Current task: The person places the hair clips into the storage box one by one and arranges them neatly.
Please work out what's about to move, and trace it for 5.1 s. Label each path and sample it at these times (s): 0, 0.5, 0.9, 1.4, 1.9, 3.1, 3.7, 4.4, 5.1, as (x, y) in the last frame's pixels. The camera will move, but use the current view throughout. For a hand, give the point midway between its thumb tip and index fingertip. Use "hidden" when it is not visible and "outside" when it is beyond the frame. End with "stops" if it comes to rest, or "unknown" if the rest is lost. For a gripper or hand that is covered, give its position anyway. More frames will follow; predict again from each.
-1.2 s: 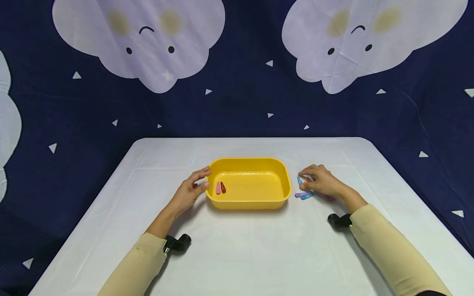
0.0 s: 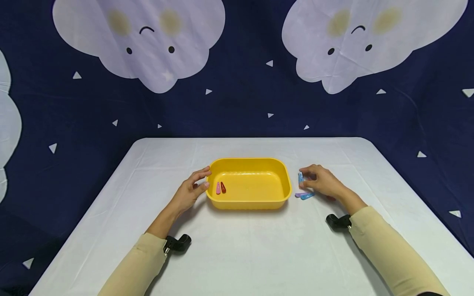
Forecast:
light blue hair clip: (301, 178) (300, 173) (298, 166) (289, 162) (275, 162) (245, 168) (233, 173) (228, 176) (229, 184)
right hand: (300, 178) (300, 173) (297, 166) (288, 162) (274, 162) (244, 168) (232, 173) (227, 176) (228, 184)

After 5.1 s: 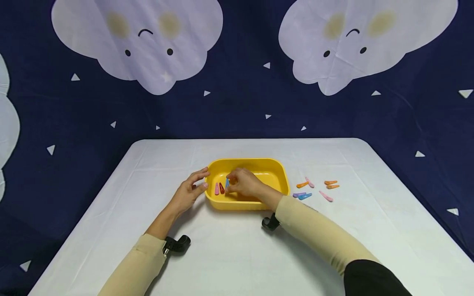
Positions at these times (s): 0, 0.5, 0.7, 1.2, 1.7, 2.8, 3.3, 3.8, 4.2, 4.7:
right hand: (226, 184) (226, 187) (226, 188) (226, 188) (226, 189) (228, 176) (238, 169) (258, 162) (275, 160) (291, 162)

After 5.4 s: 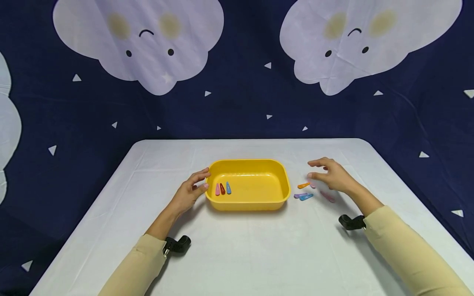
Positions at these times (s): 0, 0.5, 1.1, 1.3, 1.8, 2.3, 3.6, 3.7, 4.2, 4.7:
light pink hair clip: (312, 184) (312, 184) (312, 184) (312, 184) (310, 181) (310, 181) (311, 179) (312, 178) (313, 173) (310, 166)
right hand: (309, 170) (314, 175) (314, 180) (314, 182) (311, 181) (310, 182) (313, 179) (313, 178) (314, 173) (310, 166)

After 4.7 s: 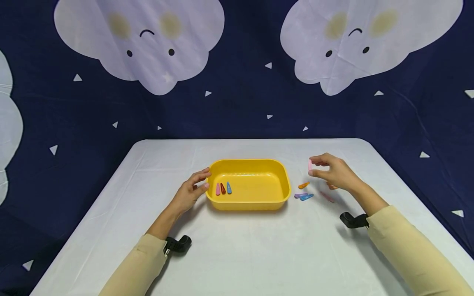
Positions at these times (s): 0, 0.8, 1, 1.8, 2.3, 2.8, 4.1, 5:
light pink hair clip: (310, 166) (294, 161) (289, 161) (266, 164) (254, 165) (245, 168) (235, 176) (235, 185)
right hand: (310, 166) (295, 161) (289, 162) (266, 163) (254, 163) (244, 166) (234, 175) (234, 184)

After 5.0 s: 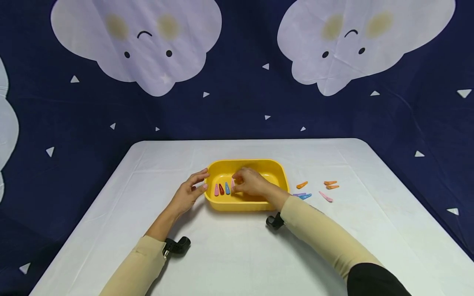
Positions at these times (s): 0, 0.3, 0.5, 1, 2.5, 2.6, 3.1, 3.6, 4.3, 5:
right hand: (233, 185) (233, 186) (233, 187) (233, 189) (231, 190) (231, 190) (232, 182) (235, 174) (258, 163) (283, 164)

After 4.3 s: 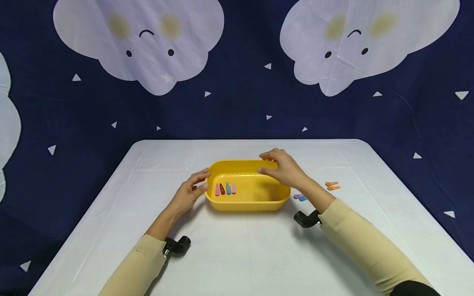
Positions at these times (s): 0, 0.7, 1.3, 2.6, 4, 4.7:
right hand: (259, 163) (284, 165) (302, 172) (307, 186) (303, 185) (303, 179)

